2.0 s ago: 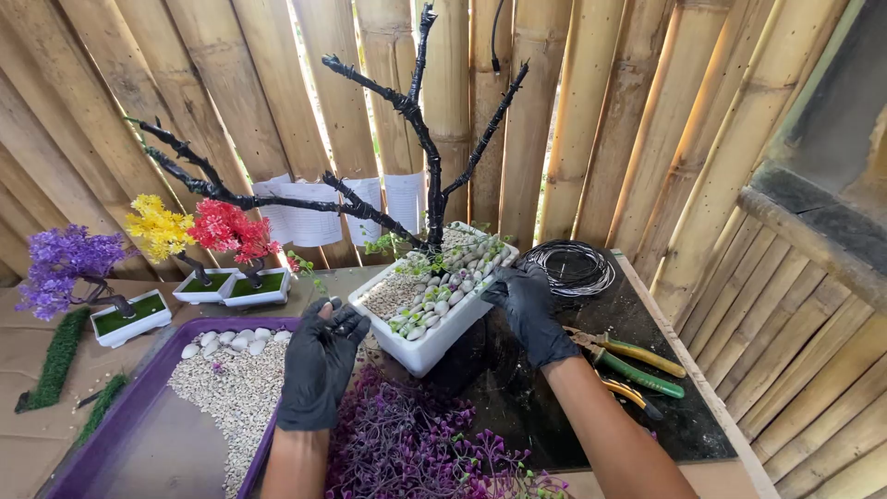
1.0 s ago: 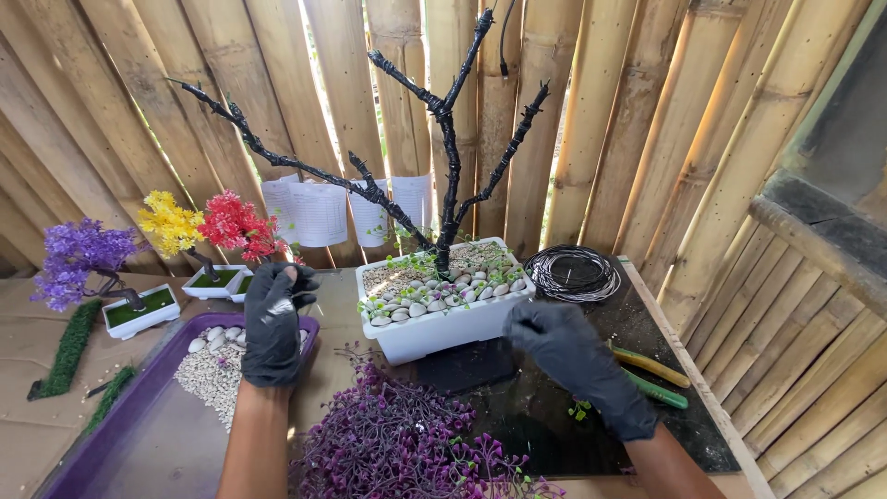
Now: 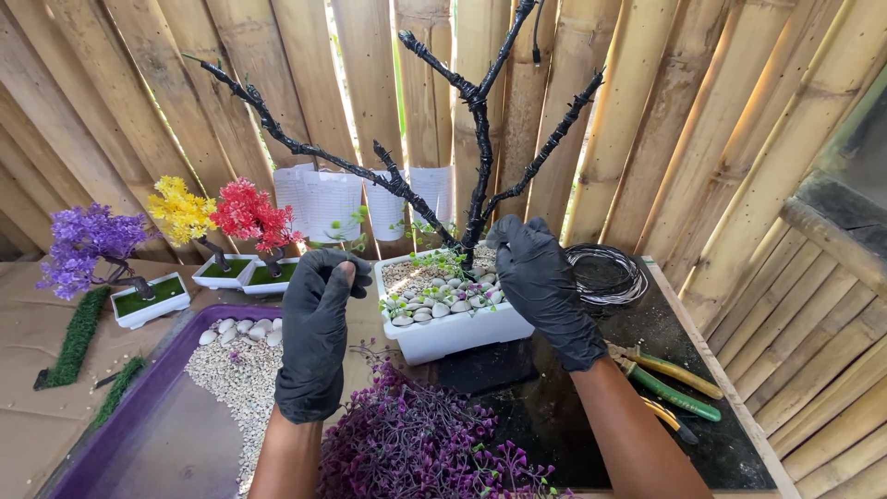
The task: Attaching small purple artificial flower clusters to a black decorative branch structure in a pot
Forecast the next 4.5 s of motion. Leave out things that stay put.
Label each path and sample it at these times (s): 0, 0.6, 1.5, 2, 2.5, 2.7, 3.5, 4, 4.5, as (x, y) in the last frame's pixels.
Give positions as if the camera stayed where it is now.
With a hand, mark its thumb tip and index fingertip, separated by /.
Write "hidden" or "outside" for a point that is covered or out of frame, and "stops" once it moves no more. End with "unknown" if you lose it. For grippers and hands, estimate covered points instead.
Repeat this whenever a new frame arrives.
green leafy sprig: (351, 230) (453, 229) (420, 231) (424, 231) (428, 231) (429, 231) (434, 231) (443, 226) hidden
green sprig with round leaves: hidden (483, 223) (462, 245) (461, 251) (449, 254) (451, 258) (474, 241) (541, 212) (523, 212)
left hand: (352, 259)/(355, 263) (446, 219)/(441, 218) (415, 229)/(419, 222) (412, 235)/(421, 222) (414, 243)/(427, 232) (415, 241)/(426, 225) (413, 243)/(436, 213) (421, 236)/(438, 216) (457, 225)/(470, 184)
right hand: (502, 248)/(494, 248) (448, 237)/(454, 209) (451, 238)/(453, 229) (447, 249)/(451, 232) (432, 243)/(440, 235) (442, 257)/(445, 240) (461, 234)/(463, 231) (505, 210)/(517, 201) (486, 208)/(499, 202)

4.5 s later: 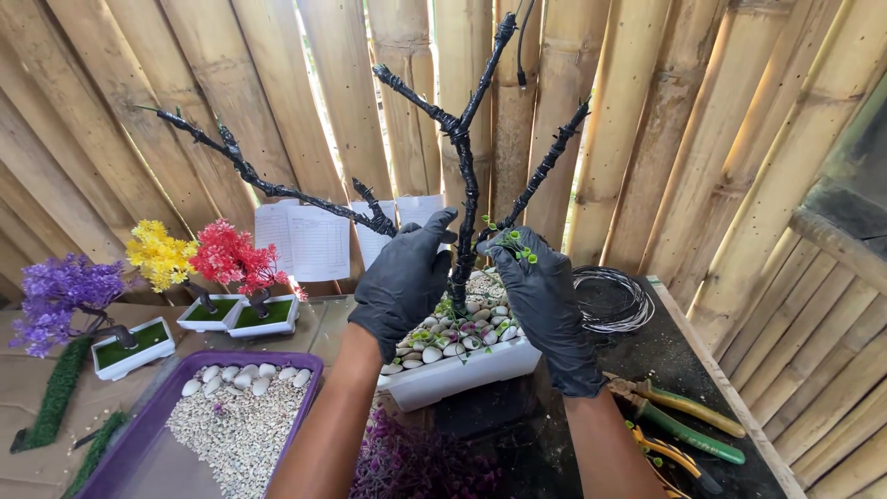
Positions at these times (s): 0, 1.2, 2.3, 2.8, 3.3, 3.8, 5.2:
green leafy sprig: hidden hidden (434, 271) (415, 275) (412, 266) (415, 271) (433, 295)
green sprig with round leaves: (514, 245) (536, 232) (481, 278) (453, 282) (454, 296) (457, 295) (619, 470)
left hand: (446, 260)/(457, 216) (460, 270)/(450, 224) (424, 283)/(412, 271) (433, 291)/(428, 273) (424, 285)/(432, 269) (428, 284)/(437, 268) (324, 255)/(334, 285)
right hand: (474, 242)/(489, 236) (495, 243)/(503, 239) (453, 278)/(458, 268) (433, 278)/(438, 273) (449, 283)/(452, 271) (463, 286)/(449, 274) (593, 453)/(604, 452)

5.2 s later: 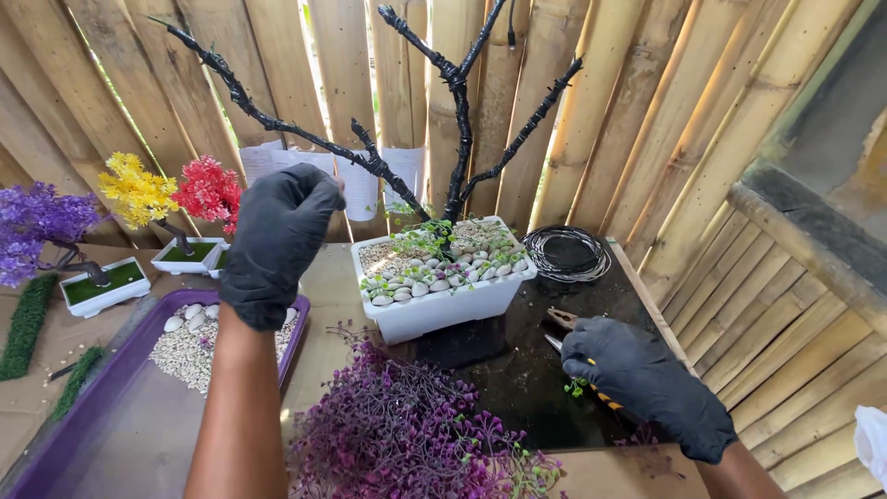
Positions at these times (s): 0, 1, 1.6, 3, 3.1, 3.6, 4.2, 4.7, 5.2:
green leafy sprig: (520, 469) (520, 469) (471, 388) (471, 378) (469, 372) (452, 326) (520, 362) (491, 344) (439, 323)
small green sprig: hidden hidden hidden (517, 366) (517, 368) (511, 376) (562, 311) (519, 264) (466, 290)
left hand: (337, 179)/(344, 209) (436, 441)/(425, 426) (435, 425)/(428, 400) (430, 376)/(430, 381) (424, 372)/(424, 378) (405, 338)/(408, 339) (486, 353)/(493, 353) (483, 347)/(496, 335) (457, 338)/(455, 337)
right hand: (559, 367)/(567, 368) (515, 367)/(509, 326) (497, 382)/(496, 389) (538, 376)/(524, 382) (539, 379)/(525, 389) (527, 388)/(524, 403) (581, 327)/(549, 302) (540, 259)/(521, 263) (473, 308)/(462, 290)

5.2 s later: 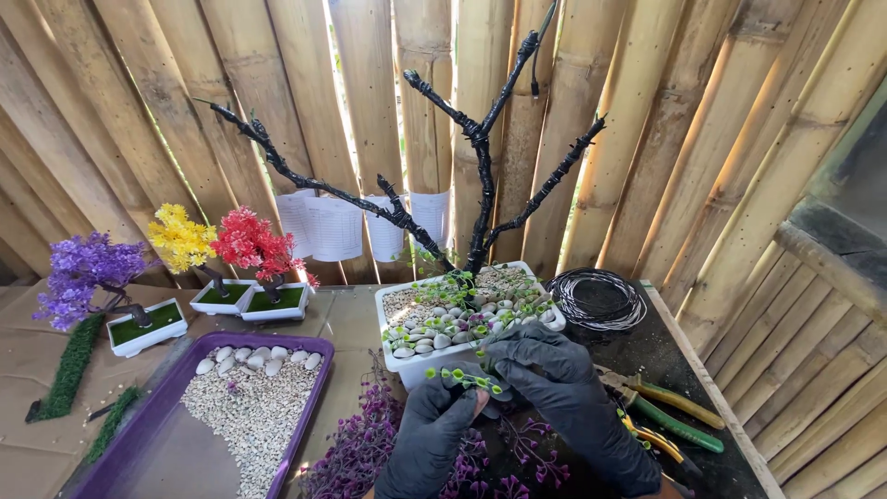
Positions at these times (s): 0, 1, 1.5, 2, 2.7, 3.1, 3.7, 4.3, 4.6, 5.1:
green leafy sprig: (464, 378) (378, 271) (458, 239) (461, 239) (443, 250) (440, 251) (444, 258) (460, 260) (462, 259) (467, 259)
small green sprig: (492, 347) (538, 257) (517, 248) (518, 247) (516, 250) (512, 252) (503, 255) (497, 260) stops
left hand: (483, 395)/(481, 393) (425, 275)/(411, 265) (458, 247)/(455, 240) (457, 249)/(456, 241) (454, 250)/(456, 245) (453, 254)/(451, 246) (450, 261)/(453, 254) (457, 266)/(449, 263) (460, 266)/(450, 265) (461, 266)/(460, 261)
right hand: (500, 366)/(488, 347) (522, 263)/(539, 235) (512, 243)/(518, 239) (515, 242)/(516, 248) (514, 244)/(515, 245) (512, 246)/(513, 244) (505, 246)/(507, 241) (494, 263)/(504, 248) (499, 260)/(506, 249) (499, 252)/(497, 252)

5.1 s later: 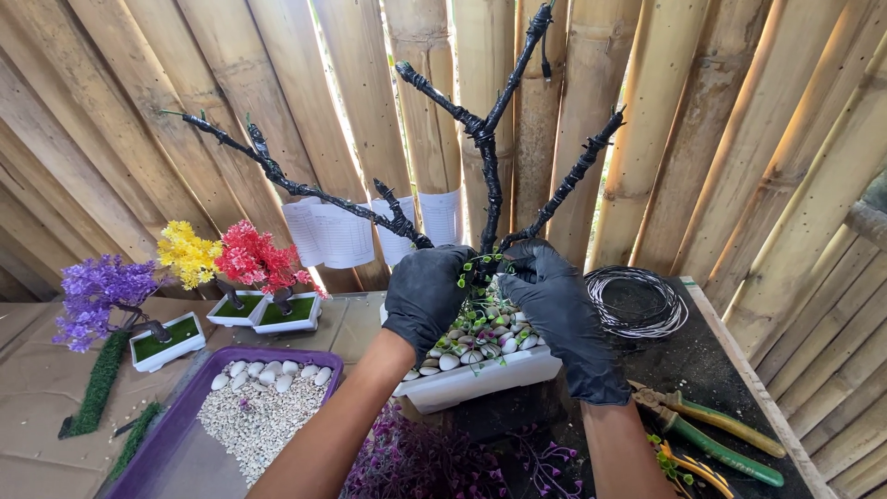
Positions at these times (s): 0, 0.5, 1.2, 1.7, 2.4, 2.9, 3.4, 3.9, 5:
green leafy sprig: (478, 266) (473, 264) (464, 264) (476, 272) (475, 273) (454, 263) (441, 275) stops
small green sprig: (506, 272) (509, 271) (514, 270) (516, 270) (516, 269) (535, 270) (566, 266) (545, 275) (492, 283)
branching green sprig with broad leaves: hidden hidden hidden hidden hidden hidden hidden (474, 312) (311, 261)
left hand: (472, 274)/(471, 268) (469, 276)/(465, 268) (464, 273)/(461, 266) (469, 276)/(465, 271) (472, 279)/(475, 263) (466, 269)/(463, 250) (426, 284)/(428, 236) (516, 318)/(504, 306) (348, 304)/(332, 286)
right hand: (513, 259)/(511, 259) (508, 272)/(512, 257) (514, 267)/(509, 254) (499, 278)/(505, 257) (495, 275)/(503, 254) (506, 277)/(509, 253) (524, 271)/(530, 247) (518, 280)/(531, 248) (512, 264)/(513, 240)

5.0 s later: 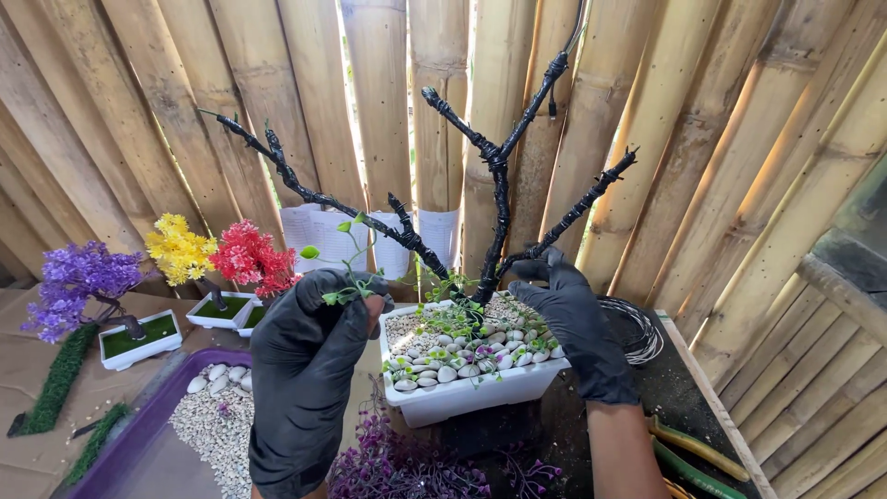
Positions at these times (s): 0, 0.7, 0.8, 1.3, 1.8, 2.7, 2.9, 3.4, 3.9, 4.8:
small green sprig: (516, 294) (459, 311) (458, 311) (454, 311) (447, 315) (455, 312) (458, 312) (460, 310) (447, 312) (444, 302)
branching green sprig with broad leaves: (342, 261) (340, 265) (346, 264) (345, 266) (361, 268) (374, 272) (375, 272) (373, 270) (368, 268) (359, 263)
left hand: (374, 305)/(360, 286) (357, 296)/(360, 298) (360, 295)/(365, 295) (352, 298)/(356, 295) (367, 301)/(367, 300) (367, 301)/(374, 301) (367, 298)/(373, 299) (371, 296)/(377, 296) (370, 296)/(374, 297) (358, 294)/(361, 298)
right hand: (512, 283)/(514, 260) (494, 285)/(488, 264) (495, 286)/(492, 260) (496, 288)/(491, 261) (492, 288)/(488, 271) (490, 288)/(481, 267) (491, 287)/(483, 270) (490, 288)/(483, 270) (518, 286)/(523, 271) (488, 269)/(482, 279)

